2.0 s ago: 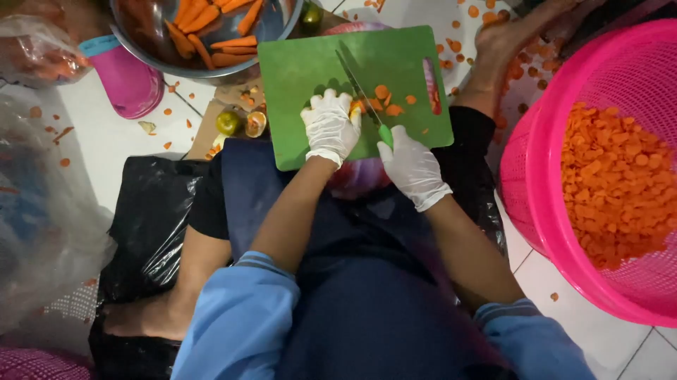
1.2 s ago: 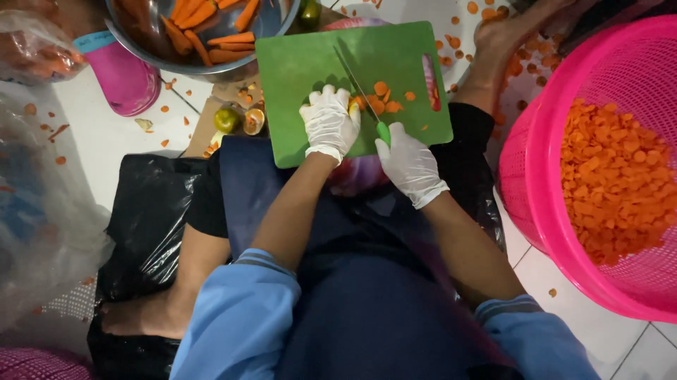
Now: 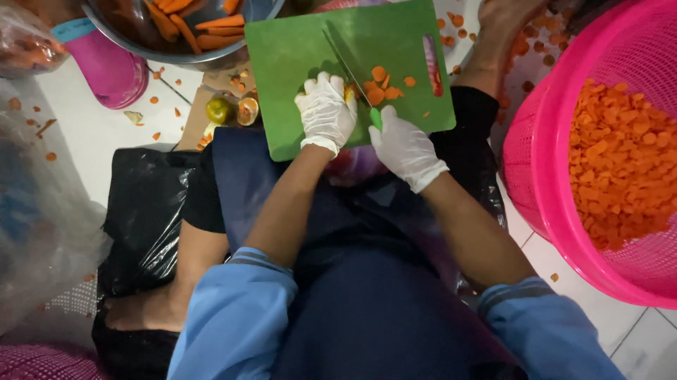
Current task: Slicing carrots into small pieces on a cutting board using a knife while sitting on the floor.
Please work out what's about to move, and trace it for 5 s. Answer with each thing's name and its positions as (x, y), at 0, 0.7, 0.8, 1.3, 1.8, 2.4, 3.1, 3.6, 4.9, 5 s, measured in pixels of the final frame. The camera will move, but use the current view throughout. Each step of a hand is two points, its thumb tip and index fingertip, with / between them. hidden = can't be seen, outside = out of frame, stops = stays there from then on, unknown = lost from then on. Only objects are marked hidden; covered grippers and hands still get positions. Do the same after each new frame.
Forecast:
green-handled knife: (360, 87) (382, 91) (377, 93) (384, 93) (387, 91) (384, 84) (408, 75) (404, 73) (384, 90) (374, 109)
bunch of peeled carrots: (348, 92) (355, 94) (359, 94) (360, 92) (360, 94) (362, 92) (362, 87) (364, 85) (339, 78) (332, 75)
left hand: (353, 95)/(339, 92) (363, 100)/(354, 84) (366, 103)/(357, 83) (365, 102)/(356, 83) (371, 105)/(360, 80) (375, 114)/(361, 79) (378, 110)/(362, 72) (380, 104)/(363, 65) (345, 86)/(332, 63) (339, 83)/(326, 60)
right hand: (373, 129)/(387, 124) (393, 135)/(409, 133) (390, 137)/(404, 136) (388, 121)/(401, 116) (399, 131)/(414, 132) (393, 122)/(411, 117) (420, 109)/(431, 116) (419, 116)/(433, 116) (399, 119)/(411, 125) (392, 136)/(403, 141)

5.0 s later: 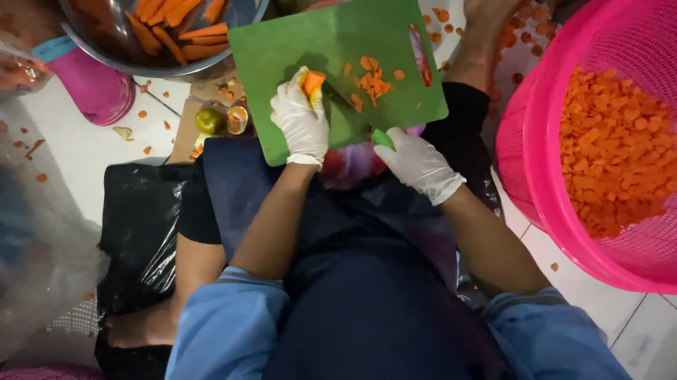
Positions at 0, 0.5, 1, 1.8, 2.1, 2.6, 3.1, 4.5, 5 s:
green-handled knife: (357, 114) (366, 97) (351, 89) (362, 95) (355, 97) (358, 91) (351, 86) (340, 91) (349, 88)
bunch of peeled carrots: (312, 83) (341, 99) (341, 101) (336, 98) (337, 97) (338, 96) (336, 94) (326, 96) (333, 90)
left hand: (320, 91)/(305, 69) (346, 112)/(337, 90) (343, 113)/(336, 89) (340, 109)/(330, 92) (339, 110)/(330, 93) (342, 109)/(334, 91) (339, 106)/(335, 87) (326, 103)/(323, 94) (334, 97)/(330, 87)
right hand: (376, 140)/(388, 144) (379, 140)/(392, 134) (362, 129)/(377, 127) (376, 135)/(390, 125) (372, 138)/(385, 133) (375, 131)/(387, 128) (366, 124)/(381, 117) (361, 128)/(375, 128) (368, 123)/(381, 122)

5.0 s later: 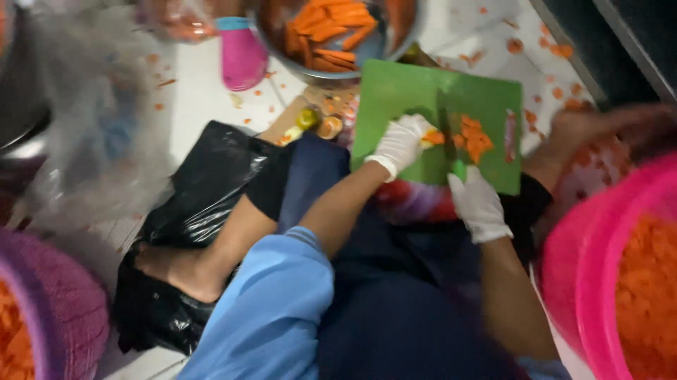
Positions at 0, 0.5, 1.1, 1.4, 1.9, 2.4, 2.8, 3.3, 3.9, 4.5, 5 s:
green-handled knife: (450, 140) (451, 138) (455, 135) (449, 137) (450, 132) (453, 129) (447, 125) (456, 134) (453, 130) (460, 134) (455, 129)
right hand: (455, 176)/(464, 180) (452, 175)/(466, 176) (456, 171)/(469, 176) (449, 173)/(462, 175) (451, 170)/(463, 172) (456, 164)/(466, 166) (446, 158)/(460, 161) (458, 173)/(470, 176) (453, 167)/(468, 162) (462, 169)/(473, 172) (454, 163)/(467, 168)

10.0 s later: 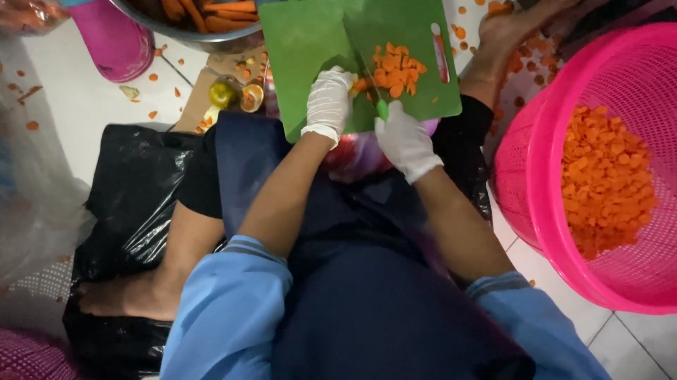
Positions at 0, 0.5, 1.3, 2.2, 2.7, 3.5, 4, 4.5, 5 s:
green-handled knife: (369, 77) (373, 80) (368, 79) (368, 79) (357, 71) (357, 75) (389, 50) (399, 65) (390, 76)
bunch of peeled carrots: (359, 85) (357, 86) (356, 89) (358, 85) (353, 83) (349, 84) (334, 92) (339, 46) (343, 55)
left hand: (352, 91)/(354, 82) (349, 88)/(351, 82) (344, 87)/(347, 83) (340, 86)/(346, 85) (342, 82)/(348, 83) (350, 94)/(347, 83) (332, 93)/(329, 91) (335, 55)/(339, 46) (339, 57)/(334, 53)
right hand: (380, 120)/(393, 118) (383, 120)/(396, 118) (380, 120)/(394, 111) (382, 120)/(393, 116) (371, 111)/(382, 108) (368, 113)/(384, 110) (396, 81)/(410, 84) (411, 107)/(424, 106) (399, 121)/(410, 117)

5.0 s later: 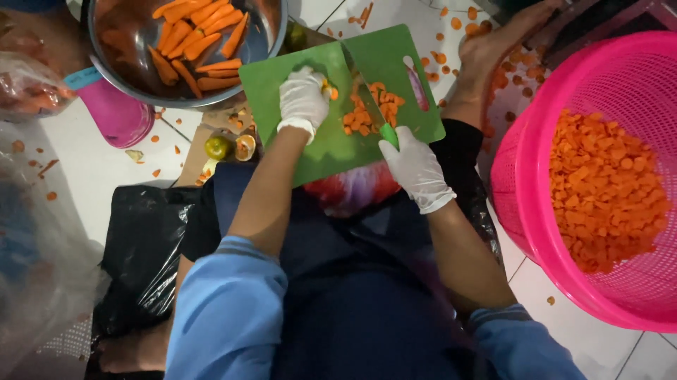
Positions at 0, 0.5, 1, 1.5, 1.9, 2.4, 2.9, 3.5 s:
green-handled knife: (371, 104) (353, 117) (351, 115) (349, 113) (432, 130) (444, 91) (646, 164) (634, 175)
green cutting board: (343, 103) (343, 103) (343, 103) (343, 103) (335, 112) (432, 18) (635, 60) (353, 86)
bunch of peeled carrots: (327, 89) (319, 121) (277, 113) (233, 130) hidden hidden hidden hidden
small pile of carrot slices: (372, 109) (372, 109) (372, 109) (368, 114) (372, 113) (493, 27) hidden hidden
left hand: (324, 91)/(319, 88) (322, 131)/(315, 119) (266, 120)/(271, 116) (257, 122)/(241, 125) (287, 144)/(274, 131) (323, 76)/(301, 54) (522, 90)/(501, 55) (288, 133)/(277, 119)
right hand: (385, 147)/(397, 141) (367, 157)/(381, 153) (362, 149)/(382, 140) (353, 148)/(370, 139) (431, 168)/(431, 171) (453, 167)/(452, 148) (623, 199)/(622, 200) (575, 202)/(602, 185)

